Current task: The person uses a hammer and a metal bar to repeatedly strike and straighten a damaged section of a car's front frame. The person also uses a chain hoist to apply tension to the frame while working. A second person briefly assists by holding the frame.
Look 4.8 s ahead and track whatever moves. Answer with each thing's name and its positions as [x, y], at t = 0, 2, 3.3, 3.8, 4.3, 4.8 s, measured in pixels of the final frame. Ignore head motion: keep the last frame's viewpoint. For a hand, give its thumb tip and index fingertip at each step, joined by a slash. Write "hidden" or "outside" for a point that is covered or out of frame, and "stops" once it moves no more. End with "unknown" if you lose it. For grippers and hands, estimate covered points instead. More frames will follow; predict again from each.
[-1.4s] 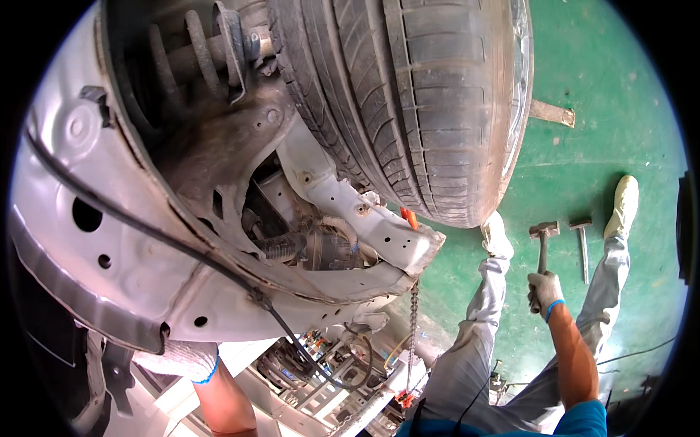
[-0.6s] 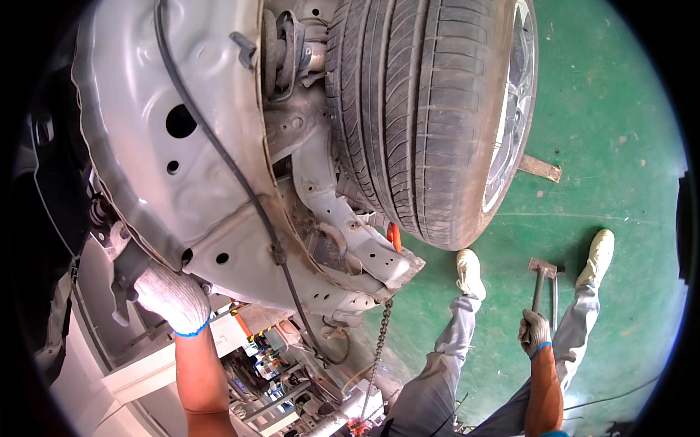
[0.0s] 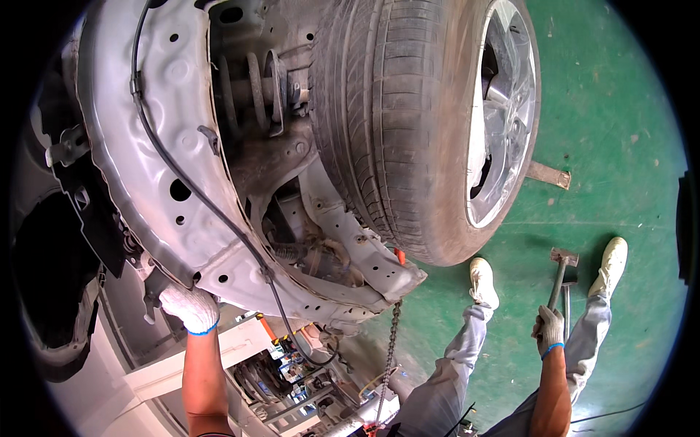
heavy block-head steel hammer: [557, 285] [541, 259] stops
left hand: [153, 275]/[152, 254] [155, 295]/[149, 254] [384, 292]/[391, 283] [376, 242]/[371, 241] [405, 243]/[404, 237] [418, 271]/[424, 264]
right hand: [542, 306]/[543, 312] [108, 174]/[123, 158] [102, 133]/[109, 132] [96, 147]/[105, 138] [101, 179]/[114, 161] [144, 175]/[149, 151]

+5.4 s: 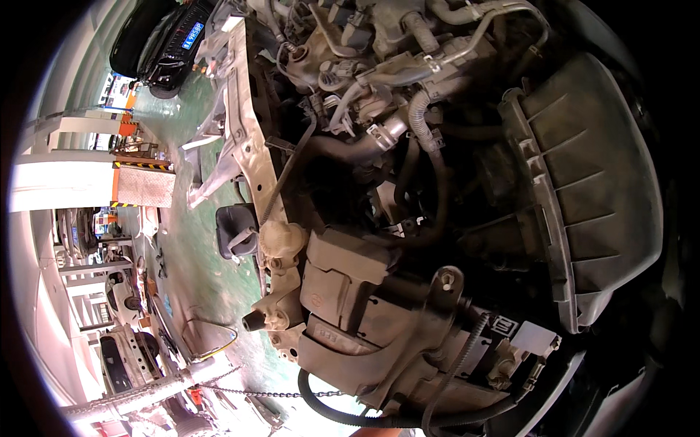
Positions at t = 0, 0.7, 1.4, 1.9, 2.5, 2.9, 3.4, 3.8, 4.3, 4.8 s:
left hand: [425, 376]/[422, 367] [425, 379]/[418, 369] [453, 367]/[442, 353] [459, 351]/[448, 335] [468, 348]/[453, 331] [477, 344]/[453, 326] [450, 349]/[448, 335] [446, 349]/[447, 335] [429, 383]/[429, 373] [452, 413]/[450, 402]
right hand: [608, 409]/[622, 390] [582, 399]/[596, 381] [416, 401]/[420, 389] [423, 405]/[431, 392] outside/[520, 421] unknown

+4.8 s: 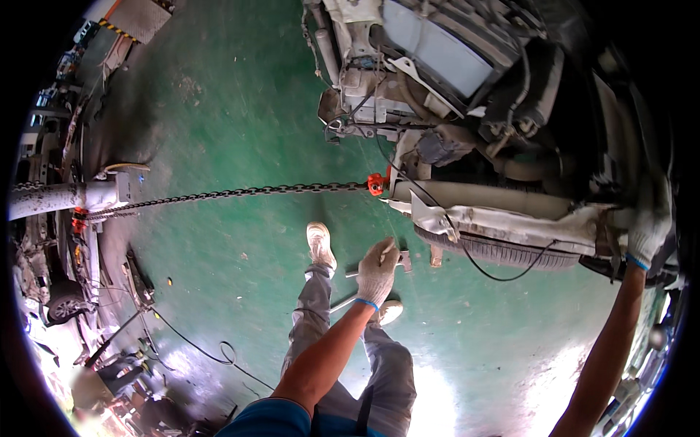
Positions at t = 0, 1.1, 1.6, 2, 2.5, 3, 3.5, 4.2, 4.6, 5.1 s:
heavy block-head steel hammer: [392, 263] [386, 265] [385, 261] [392, 257] [372, 240] [369, 239] [371, 242] [366, 240] stops
left hand: [394, 251]/[389, 242] [370, 257]/[374, 245] [359, 290]/[367, 276] [367, 265]/[371, 250] [368, 233]/[356, 216] [370, 237]/[358, 225] [371, 243]/[366, 229] [379, 239]/[376, 225] [413, 221]/[405, 203] [429, 216]/[442, 184]
right hand: [648, 181]/[653, 165] [377, 259]/[383, 266] [383, 254]/[384, 255] [381, 237]/[376, 238] [354, 236]/[354, 234] stops

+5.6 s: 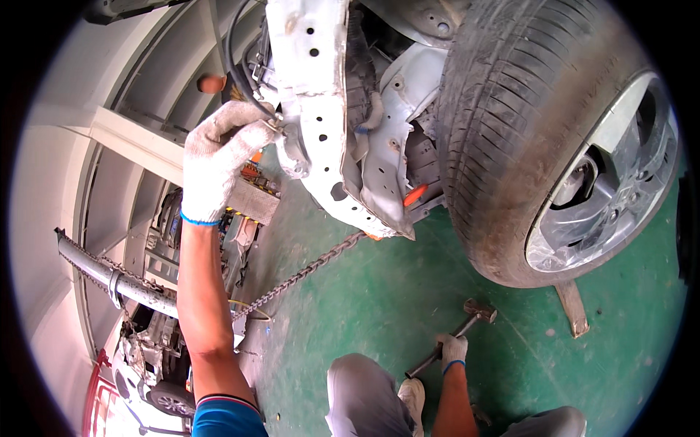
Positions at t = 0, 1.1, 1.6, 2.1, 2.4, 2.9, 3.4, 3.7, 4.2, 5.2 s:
heavy block-head steel hammer: [455, 336] [491, 341] [483, 340] [476, 339] [468, 339] [468, 339] [471, 339] [481, 340] [461, 330] [327, 273]
slim steel pick hammer: [424, 430] [424, 430] [424, 430] [424, 430] [424, 430] [424, 430] [424, 430] [424, 430] [424, 430] [454, 376]
left hand: [263, 130]/[268, 121] [314, 155]/[328, 140] [319, 150]/[320, 133] [308, 148]/[311, 150] [307, 145]/[297, 153] [307, 153]/[298, 162] [307, 181]/[306, 158] [397, 285]/[402, 269] [462, 338]/[461, 341] [338, 284]/[338, 279]
right hand: [441, 335]/[444, 339] [477, 353]/[492, 350] [471, 351]/[484, 348] [468, 348]/[477, 345] [460, 348]/[469, 345] [458, 348]/[467, 346] [459, 348]/[471, 345] [465, 348]/[475, 347] [475, 366]/[483, 363] [460, 365]/[467, 366]

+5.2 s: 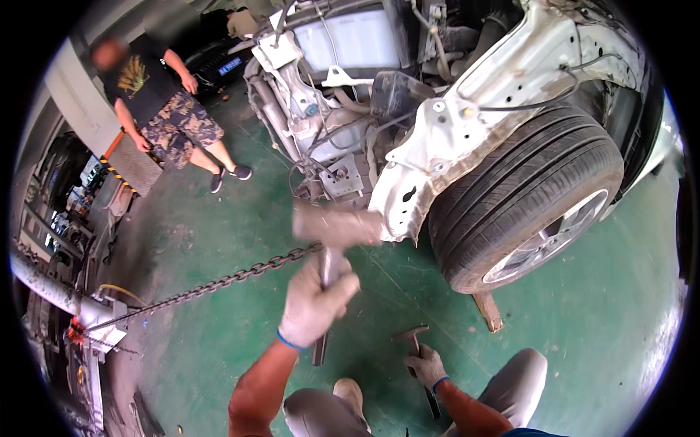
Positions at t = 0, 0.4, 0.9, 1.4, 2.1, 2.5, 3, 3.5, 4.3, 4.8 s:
heavy block-head steel hammer: [329, 275] [357, 214] [380, 215] [358, 205] [335, 209] [326, 216] [347, 216] [372, 217] [386, 277] [406, 380]
slim steel pick hammer: [423, 369] [480, 300] [609, 129] [513, 119] [575, 94] [585, 77] [596, 127] [544, 211] [474, 296] [433, 364]
left hand: [350, 288]/[341, 283] [361, 193]/[355, 197] [397, 202]/[390, 204] [409, 199]/[401, 198] [381, 201]/[374, 201] [371, 203]/[366, 204] [384, 207]/[379, 205] [369, 219]/[362, 217] [377, 256]/[372, 253] [402, 356]/[401, 352]
right hand: [407, 364]/[411, 363] [461, 315]/[452, 302] [574, 185]/[560, 129] [539, 161]/[523, 103] [564, 118]/[546, 58] [566, 88]/[551, 50] [573, 199]/[567, 133] [519, 233]/[498, 224] [451, 309]/[457, 304] [426, 367]/[431, 362]

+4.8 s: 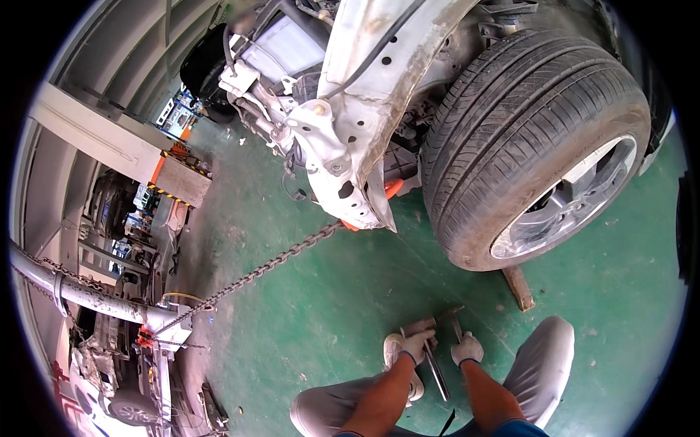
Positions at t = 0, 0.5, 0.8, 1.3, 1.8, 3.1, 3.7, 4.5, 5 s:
left hand: [429, 330]/[430, 326] [334, 194]/[339, 186] [313, 126]/[328, 110] [329, 136]/[330, 116] [327, 136]/[327, 115] [344, 104]/[352, 96] [337, 111]/[350, 96] [324, 94]/[344, 66] [295, 102]/[324, 70]
right hand: [453, 342]/[461, 336] [407, 185]/[401, 171] [363, 121]/[363, 119] [376, 114]/[377, 124] [391, 107]/[383, 127] [356, 132]/[350, 114] [352, 115]/[364, 106] [325, 170]/[340, 136] [299, 184]/[318, 111]

